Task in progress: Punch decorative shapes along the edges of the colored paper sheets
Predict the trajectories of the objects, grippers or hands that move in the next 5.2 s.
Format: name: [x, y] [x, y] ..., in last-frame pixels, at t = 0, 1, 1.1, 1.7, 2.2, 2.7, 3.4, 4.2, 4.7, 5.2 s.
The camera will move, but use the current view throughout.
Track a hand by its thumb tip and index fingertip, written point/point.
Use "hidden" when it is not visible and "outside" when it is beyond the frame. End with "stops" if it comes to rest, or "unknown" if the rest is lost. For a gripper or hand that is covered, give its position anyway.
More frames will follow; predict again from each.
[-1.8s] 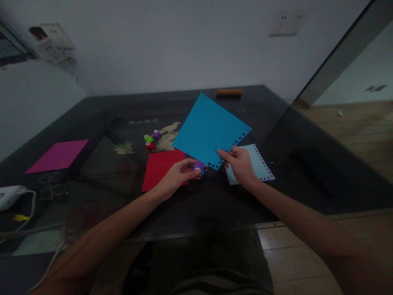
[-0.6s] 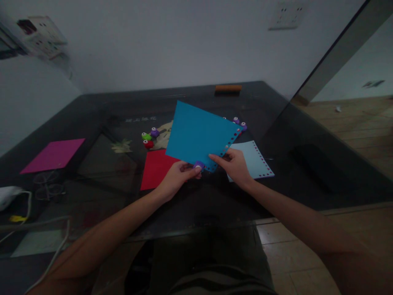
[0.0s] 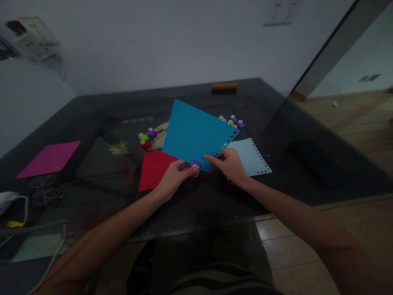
right hand: [204, 156]/[211, 163] [204, 156]/[215, 163] [204, 156]/[216, 164] [204, 156]/[215, 164] [204, 156]/[219, 165] [204, 156]/[216, 164] [205, 156]/[214, 164] [203, 160]/[210, 165] [206, 154]/[214, 162] [206, 153]/[213, 162]

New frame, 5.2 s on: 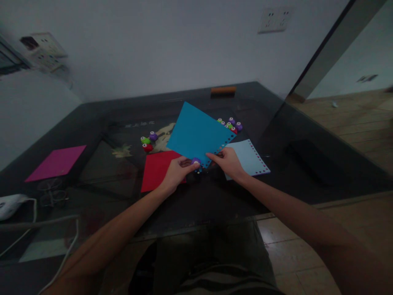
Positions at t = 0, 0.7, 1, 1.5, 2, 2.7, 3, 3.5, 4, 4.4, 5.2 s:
bright blue paper sheet: [198, 134] [203, 130] [204, 130] [205, 128] [202, 133] [206, 129] [212, 124] [216, 121] [228, 123] [229, 122] [231, 119]
purple craft punch: [196, 163] [195, 164] [193, 164] [191, 164] [192, 165] [191, 165] [193, 164] [194, 162] [200, 172] [205, 180] [203, 176]
left hand: [200, 164]/[198, 162] [200, 168]/[197, 159] [197, 168]/[197, 158] [189, 171]/[198, 158] [189, 171]/[199, 159] [191, 171]/[198, 159] [193, 169]/[198, 159] [197, 170]/[198, 157] [202, 177]/[206, 166] [207, 184]/[209, 177] [203, 182]/[206, 173]
right hand: [206, 154]/[212, 163] [208, 151]/[213, 158] [209, 151]/[213, 157] [210, 150]/[215, 157] [207, 148]/[207, 150] [211, 147]/[211, 148] [216, 143]/[217, 145] [220, 141]/[221, 144] [230, 143]/[231, 145] stops

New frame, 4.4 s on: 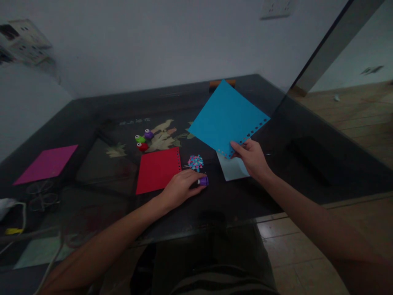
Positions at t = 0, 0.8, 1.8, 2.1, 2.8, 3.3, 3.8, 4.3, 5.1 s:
bright blue paper sheet: [228, 120] [230, 116] [234, 115] [238, 112] [281, 108] [282, 105] [280, 106] [278, 107] [243, 131]
purple craft punch: [203, 181] [200, 178] [201, 180] [202, 177] [210, 130] [207, 126] [212, 130] [216, 131] hidden
left hand: [204, 186]/[207, 178] [200, 183]/[204, 174] [202, 184]/[203, 174] [203, 183]/[206, 171] [209, 134]/[212, 124] [209, 130]/[209, 125] [212, 134]/[212, 130] [216, 135]/[215, 131] [212, 132]/[213, 139]
right hand: [229, 143]/[230, 144] [232, 141]/[232, 143] [234, 139]/[234, 141] [238, 137]/[238, 138] [279, 127]/[276, 132] [280, 128]/[276, 132] [279, 128]/[275, 133] [277, 129]/[273, 132] [254, 145]/[252, 150]

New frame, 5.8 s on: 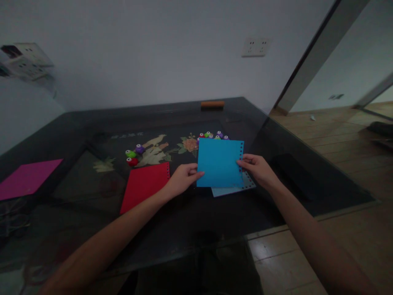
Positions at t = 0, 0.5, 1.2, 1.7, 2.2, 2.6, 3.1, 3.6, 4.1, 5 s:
bright blue paper sheet: [220, 163] [230, 168] [228, 172] stops
left hand: [206, 173]/[204, 176] [200, 180]/[206, 172] [207, 200]/[213, 185] [208, 200]/[215, 188] [208, 200]/[214, 187] [207, 200]/[215, 188] [207, 200]/[214, 187] [201, 190]/[209, 182] [137, 166]/[142, 163] [145, 181]/[144, 166]
right hand: [236, 162]/[235, 162] [244, 162]/[244, 160] [241, 165]/[241, 163] [240, 165]/[241, 163] [243, 163]/[243, 159] [243, 165]/[241, 161] [242, 166]/[241, 161] [244, 163]/[242, 160] [219, 161]/[215, 159] [163, 177]/[166, 165]

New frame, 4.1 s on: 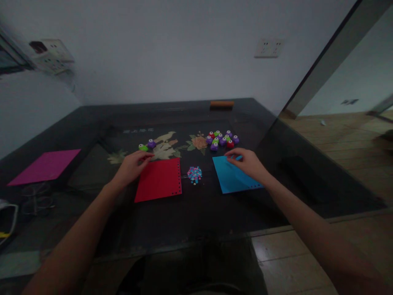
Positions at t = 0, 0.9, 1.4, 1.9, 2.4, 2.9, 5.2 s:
red paper sheet: [160, 179] [160, 179] [160, 179] [159, 177] [158, 172] [165, 159] [170, 169]
left hand: [150, 158]/[154, 156] [156, 173]/[155, 160] [156, 174]/[156, 161] [156, 173]/[153, 159] [146, 156]/[143, 154] [155, 161]/[156, 165] [164, 182]/[160, 187]
right hand: [229, 159]/[226, 157] [174, 171]/[177, 160] [175, 170]/[175, 160] [176, 169]/[179, 166] [174, 161]/[179, 166] [181, 146]/[185, 150] unknown

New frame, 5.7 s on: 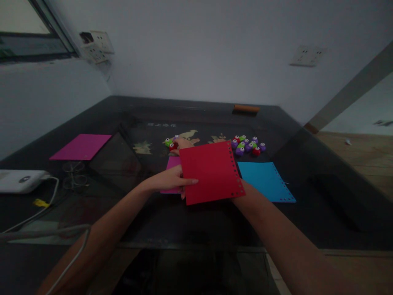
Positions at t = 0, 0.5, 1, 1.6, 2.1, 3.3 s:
red paper sheet: [211, 172] [212, 176] [211, 166] [204, 157] [204, 157] [204, 169]
red craft punch: [193, 145] [211, 142] [252, 175] [243, 171] [243, 172] [242, 175]
left hand: [199, 183]/[195, 187] [202, 189]/[197, 193] [208, 181]/[197, 189] [206, 177]/[202, 194] [206, 178]/[201, 195] [190, 197]/[201, 192]

